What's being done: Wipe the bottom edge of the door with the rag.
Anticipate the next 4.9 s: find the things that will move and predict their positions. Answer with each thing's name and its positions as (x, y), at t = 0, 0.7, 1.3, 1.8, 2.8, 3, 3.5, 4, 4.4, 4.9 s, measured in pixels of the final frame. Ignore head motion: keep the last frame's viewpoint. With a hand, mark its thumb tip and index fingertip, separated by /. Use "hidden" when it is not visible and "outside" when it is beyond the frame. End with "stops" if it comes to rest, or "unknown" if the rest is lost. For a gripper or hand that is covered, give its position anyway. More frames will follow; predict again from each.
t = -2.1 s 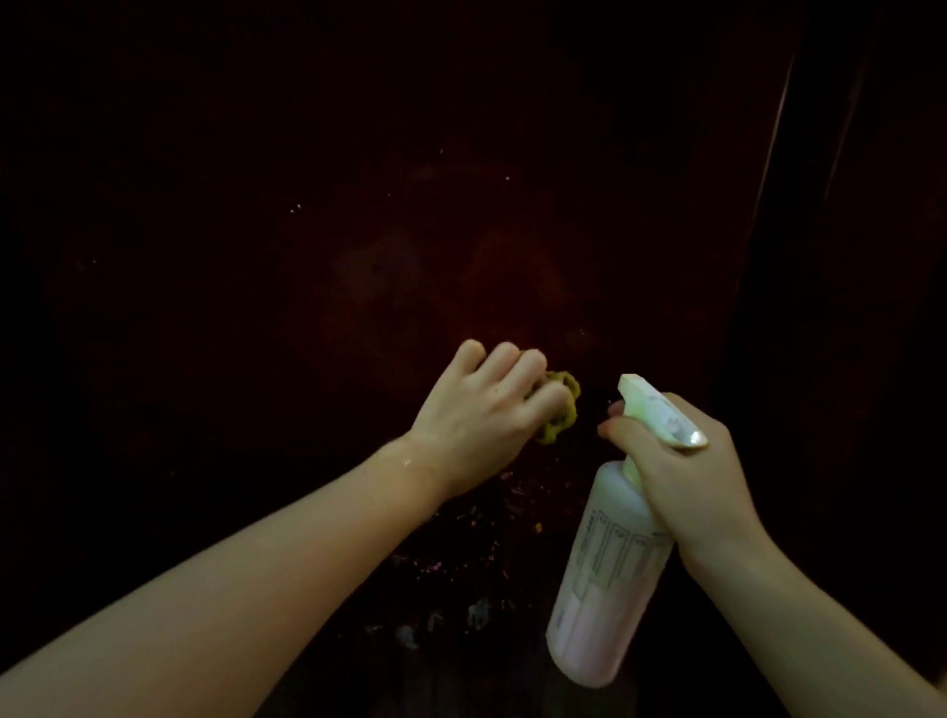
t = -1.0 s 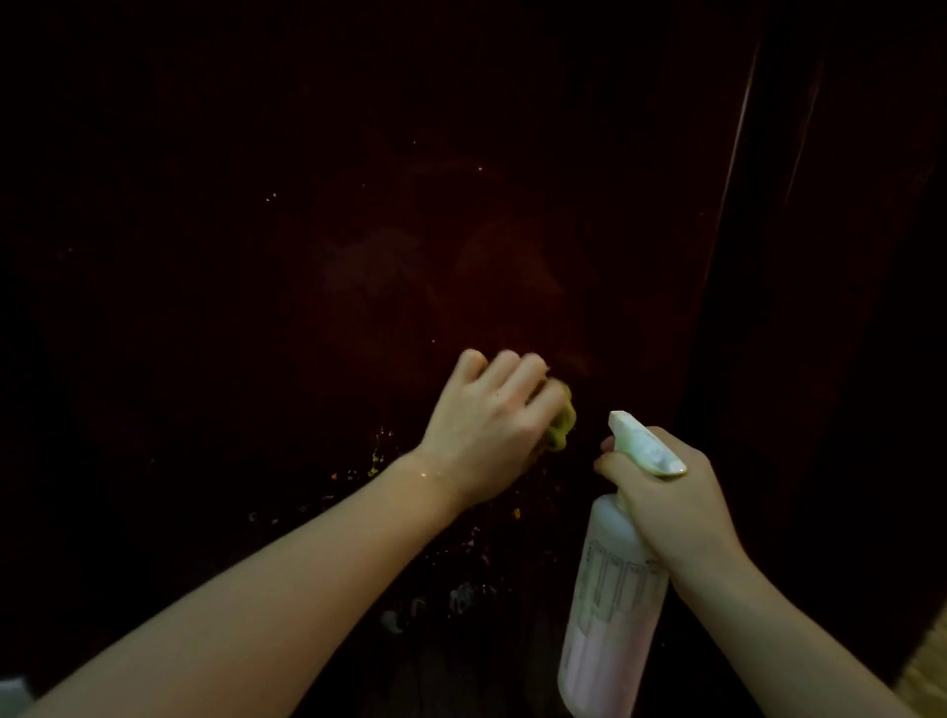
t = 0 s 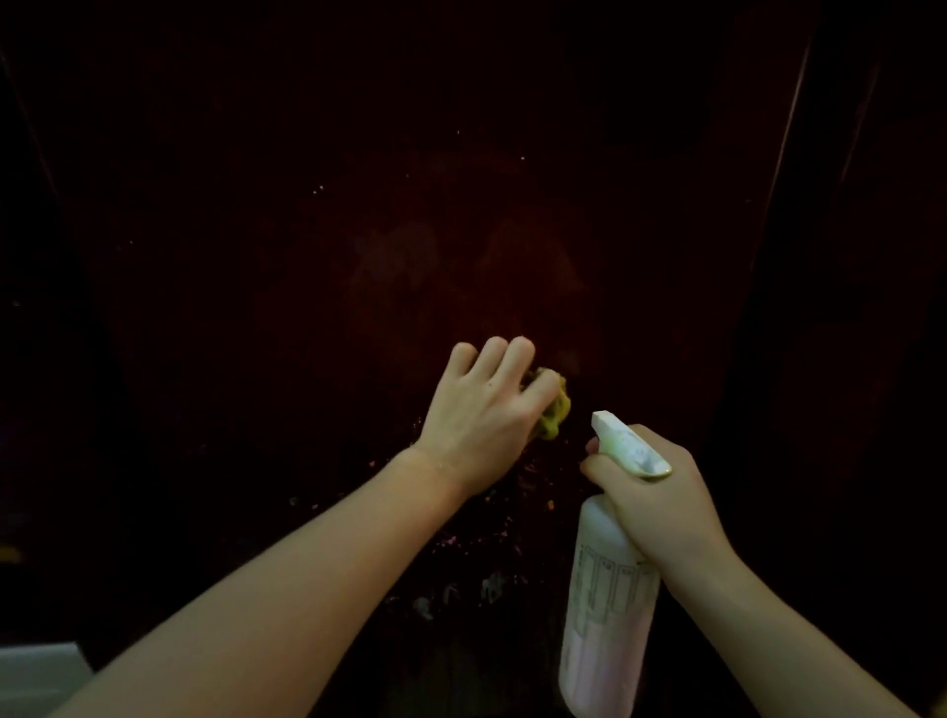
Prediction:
yellow-green rag: (550, 406) (259, 405) (184, 446) (225, 440) (316, 430) (314, 429) (329, 427) (412, 474) (391, 407) (413, 434)
white spray bottle with pink liquid: (610, 580) (436, 611) (373, 627) (399, 629) (447, 631) (457, 634) (459, 626) (482, 621) (488, 610) (505, 615)
left hand: (534, 399)/(534, 382) (298, 376)/(270, 419) (209, 418)/(209, 452) (235, 430)/(176, 404) (317, 409)/(286, 389) (312, 414)/(283, 391) (330, 415)/(305, 390) (398, 465)/(395, 463) (394, 395)/(366, 367) (414, 431)/(398, 399)
right hand: (585, 460)/(588, 462) (365, 506)/(384, 513) (311, 526)/(322, 533) (364, 520)/(377, 543) (414, 519)/(426, 537) (418, 517)/(433, 543) (422, 516)/(440, 544) (448, 507)/(459, 530) (459, 507)/(473, 526) (467, 511)/(474, 518)

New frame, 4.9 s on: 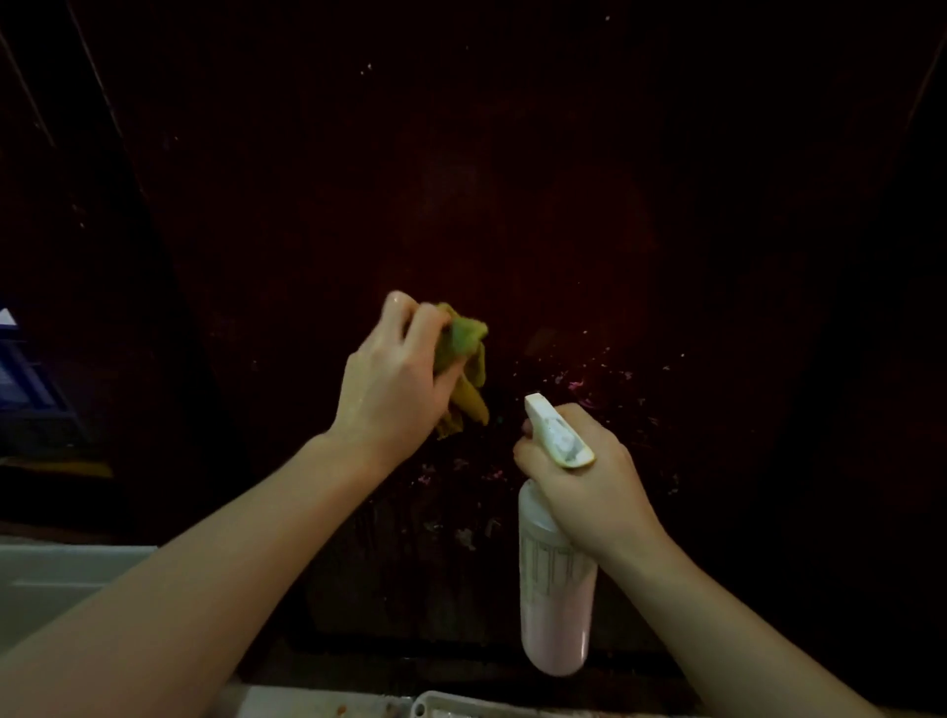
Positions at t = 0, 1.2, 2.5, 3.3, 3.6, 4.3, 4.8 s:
yellow-green rag: (462, 360) (464, 354) (477, 360) (539, 336) (544, 376) (571, 393) (614, 394)
white spray bottle with pink liquid: (556, 548) (572, 543) (591, 542) (614, 546) (630, 557) (660, 547) (687, 538)
left hand: (463, 356)/(447, 322) (461, 357)/(449, 319) (469, 366)/(462, 326) (525, 336)/(519, 310) (524, 369)/(525, 349) (550, 394)/(552, 374) (592, 374)/(590, 378)
right hand: (518, 442)/(526, 449) (543, 436)/(560, 457) (579, 436)/(603, 463) (596, 443)/(624, 472) (598, 437)/(609, 456) (643, 432)/(672, 466) (682, 434)/(713, 463)

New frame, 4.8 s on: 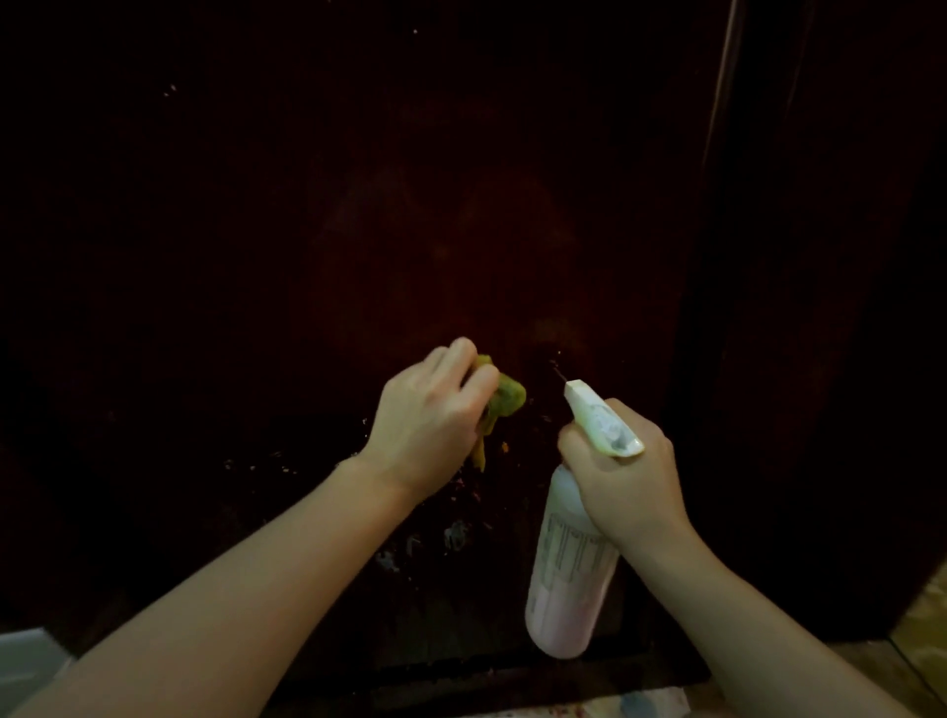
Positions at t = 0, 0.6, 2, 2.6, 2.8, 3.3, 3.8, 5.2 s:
yellow-green rag: (500, 400) (505, 362) (471, 338) (580, 382) (580, 411) (569, 340) (611, 415) (282, 537)
white spray bottle with pink liquid: (574, 534) (581, 531) (576, 518) (616, 564) (641, 585) (648, 575) (657, 573) (347, 606)
left hand: (477, 383)/(475, 388) (488, 358)/(482, 341) (469, 340)/(448, 309) (557, 377)/(555, 370) (552, 406)/(556, 394) (545, 332)/(544, 317) (579, 402)/(584, 400) (256, 459)/(272, 482)
right hand: (566, 432)/(590, 457) (570, 422)/(586, 445) (573, 417)/(596, 449) (597, 445)/(623, 472) (609, 451)/(619, 468) (619, 454)/(628, 468) (643, 456)/(659, 480) (294, 526)/(308, 520)

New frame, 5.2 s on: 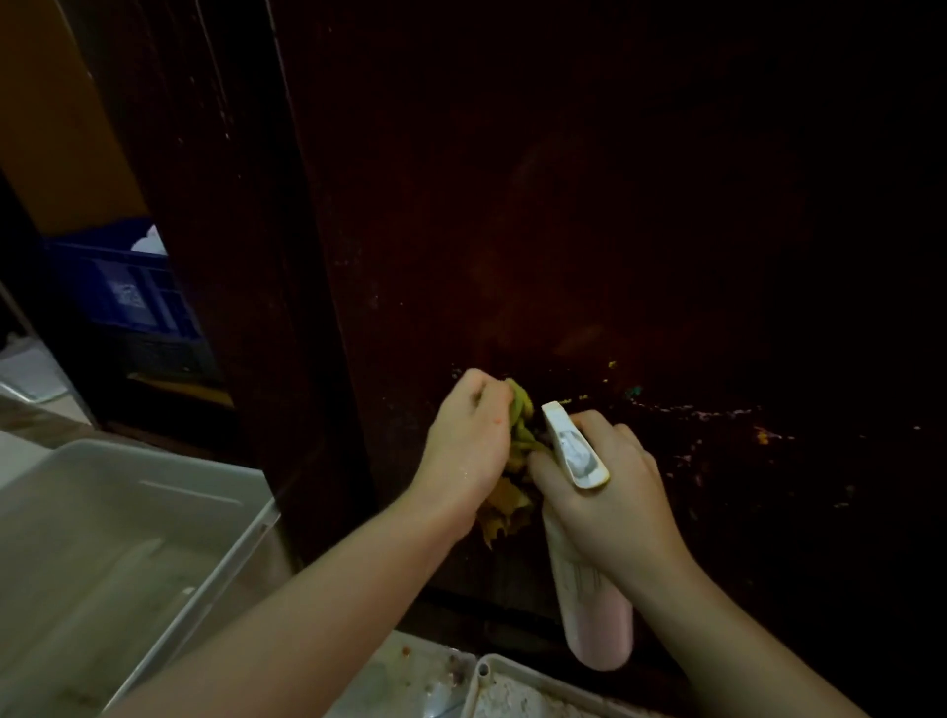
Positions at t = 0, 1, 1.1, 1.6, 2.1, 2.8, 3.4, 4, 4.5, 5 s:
yellow-green rag: (515, 459) (431, 450) (434, 445) (398, 406) (455, 373) (461, 372) (519, 406) (576, 414) (546, 394) (561, 379)
white spray bottle with pink liquid: (580, 551) (514, 542) (521, 538) (539, 549) (535, 558) (573, 567) (612, 574) (654, 581) (674, 584) (692, 591)
left hand: (500, 375)/(513, 402) (424, 386)/(424, 403) (425, 398)/(422, 399) (383, 405)/(365, 373) (443, 385)/(440, 369) (451, 381)/(437, 353) (499, 416)/(502, 401) (559, 421)/(558, 399) (526, 397)/(521, 370) (546, 380)/(534, 357)
right hand: (531, 452)/(545, 451) (470, 454)/(490, 458) (489, 446)/(517, 470) (512, 453)/(538, 484) (508, 459)/(523, 483) (543, 486)/(549, 485) (584, 485)/(586, 480) (627, 490)/(643, 506) (642, 487)/(663, 508) (663, 489)/(678, 508)

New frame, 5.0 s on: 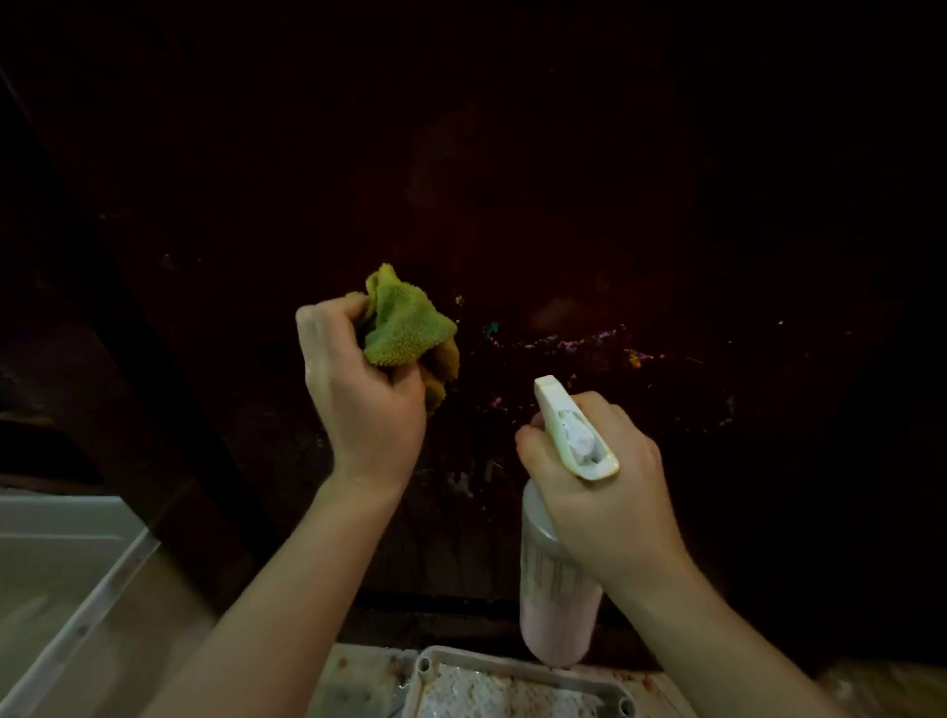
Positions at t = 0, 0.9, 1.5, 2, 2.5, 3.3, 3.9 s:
yellow-green rag: (408, 327) (458, 331) (462, 355) (467, 354) (515, 356) (516, 360) (576, 400)
white spray bottle with pink liquid: (558, 542) (591, 536) (574, 541) (598, 530) (647, 538) (664, 546) (670, 549)
left hand: (391, 330)/(371, 306) (433, 336)/(425, 302) (444, 355)/(432, 330) (446, 358)/(436, 328) (501, 357)/(491, 333) (492, 372)/(492, 338) (576, 383)/(565, 378)
right hand: (522, 431)/(538, 451) (565, 436)/(584, 464) (528, 448)/(537, 441) (570, 429)/(590, 444) (623, 440)/(639, 452) (642, 442)/(656, 465) (646, 443)/(663, 476)

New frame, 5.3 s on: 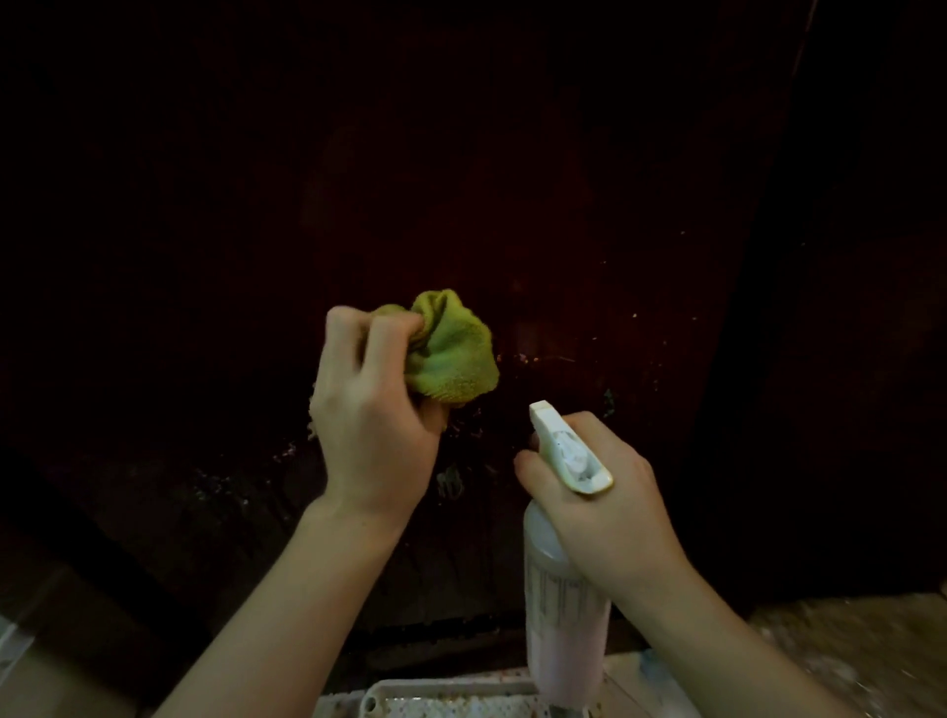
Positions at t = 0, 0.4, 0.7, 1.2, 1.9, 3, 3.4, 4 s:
yellow-green rag: (445, 349) (513, 417) (486, 365) (496, 389) (492, 399) (571, 406) (586, 324) (643, 342)
white spray bottle with pink liquid: (564, 571) (600, 552) (613, 569) (625, 581) (611, 551) (633, 532) (645, 531) (667, 543)
left hand: (426, 357)/(411, 320) (513, 408)/(504, 387) (479, 371)/(454, 329) (493, 407)/(479, 361) (491, 409)/(471, 370) (574, 392)/(564, 403) (579, 312)/(559, 296) (634, 321)/(625, 322)
right hand: (513, 451)/(537, 466) (576, 441)/(610, 475) (565, 451)/(594, 468) (586, 462)/(606, 477) (588, 451)/(601, 473) (629, 413)/(637, 419) (641, 414)/(677, 450) (656, 418)/(677, 426)

